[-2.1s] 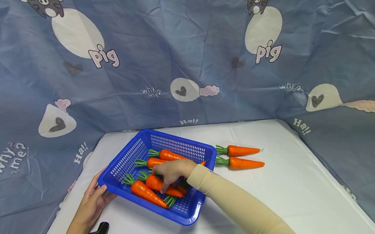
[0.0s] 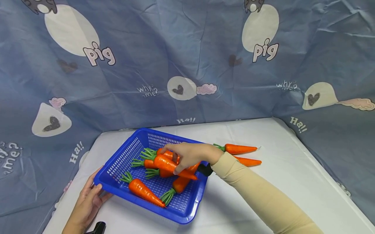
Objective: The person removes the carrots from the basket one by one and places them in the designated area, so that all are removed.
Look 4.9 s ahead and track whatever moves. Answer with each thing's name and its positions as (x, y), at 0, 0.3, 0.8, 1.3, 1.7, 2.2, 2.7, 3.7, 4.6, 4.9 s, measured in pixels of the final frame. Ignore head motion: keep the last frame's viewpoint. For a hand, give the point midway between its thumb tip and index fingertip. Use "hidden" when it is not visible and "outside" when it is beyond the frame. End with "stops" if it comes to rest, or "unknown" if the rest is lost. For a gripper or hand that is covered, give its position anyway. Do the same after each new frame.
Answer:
orange toy carrot: (171, 167) (175, 163) (185, 158) (197, 152) (208, 151) (222, 153) (235, 154) (249, 158) (245, 174) (244, 175)
right hand: (163, 164) (168, 161) (177, 156) (189, 151) (201, 149) (214, 150) (228, 153) (243, 158) (240, 174) (239, 175)

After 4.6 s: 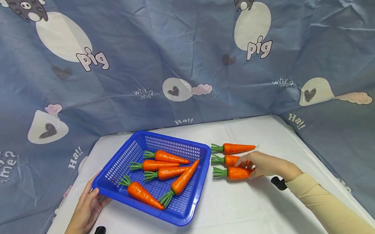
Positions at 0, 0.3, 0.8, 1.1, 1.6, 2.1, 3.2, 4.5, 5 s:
right hand: (238, 174) (237, 175) (237, 174) (238, 173) (239, 171) (235, 168) (188, 163) (176, 176) (178, 181)

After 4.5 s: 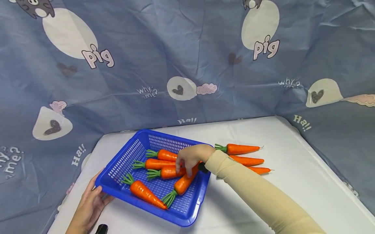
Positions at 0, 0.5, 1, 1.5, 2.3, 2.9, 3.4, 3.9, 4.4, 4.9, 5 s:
orange toy carrot: (186, 180) (187, 183) (188, 184) (189, 185) (183, 176) (178, 174) (178, 173) (182, 168) (182, 171) (193, 168) (197, 168)
right hand: (179, 175) (182, 181) (183, 185) (185, 184) (178, 177) (173, 174) (173, 173) (176, 168) (176, 171) (188, 169) (191, 169)

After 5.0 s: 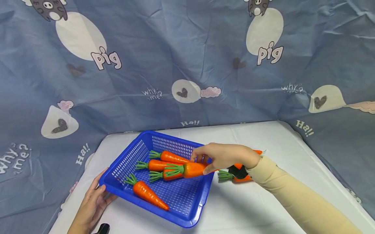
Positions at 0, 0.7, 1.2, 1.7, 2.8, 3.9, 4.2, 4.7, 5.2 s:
orange toy carrot: (200, 169) (222, 167) (233, 167) (251, 171) (249, 172) (257, 186) (257, 186) (257, 183) (258, 182)
right hand: (194, 170) (215, 169) (226, 171) (241, 174) (240, 177) (246, 191) (246, 189) (248, 188) (249, 186)

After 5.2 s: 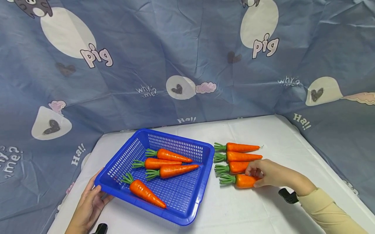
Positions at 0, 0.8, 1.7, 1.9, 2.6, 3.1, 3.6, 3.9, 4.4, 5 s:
right hand: (246, 182) (245, 180) (227, 169) (212, 165) (169, 163) (149, 169) (139, 179) (138, 183) (137, 187) (138, 188)

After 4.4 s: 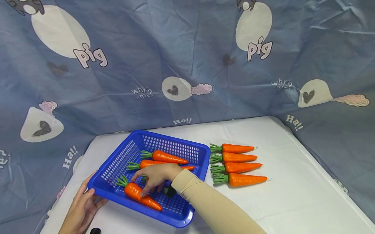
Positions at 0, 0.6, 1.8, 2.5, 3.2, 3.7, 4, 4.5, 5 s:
orange toy carrot: (140, 196) (141, 195) (140, 195) (136, 194) (132, 193) (134, 190) (139, 185) (148, 176) (170, 160)
right hand: (132, 190) (133, 191) (135, 194) (131, 194) (127, 193) (129, 189) (134, 184) (143, 175) (165, 158)

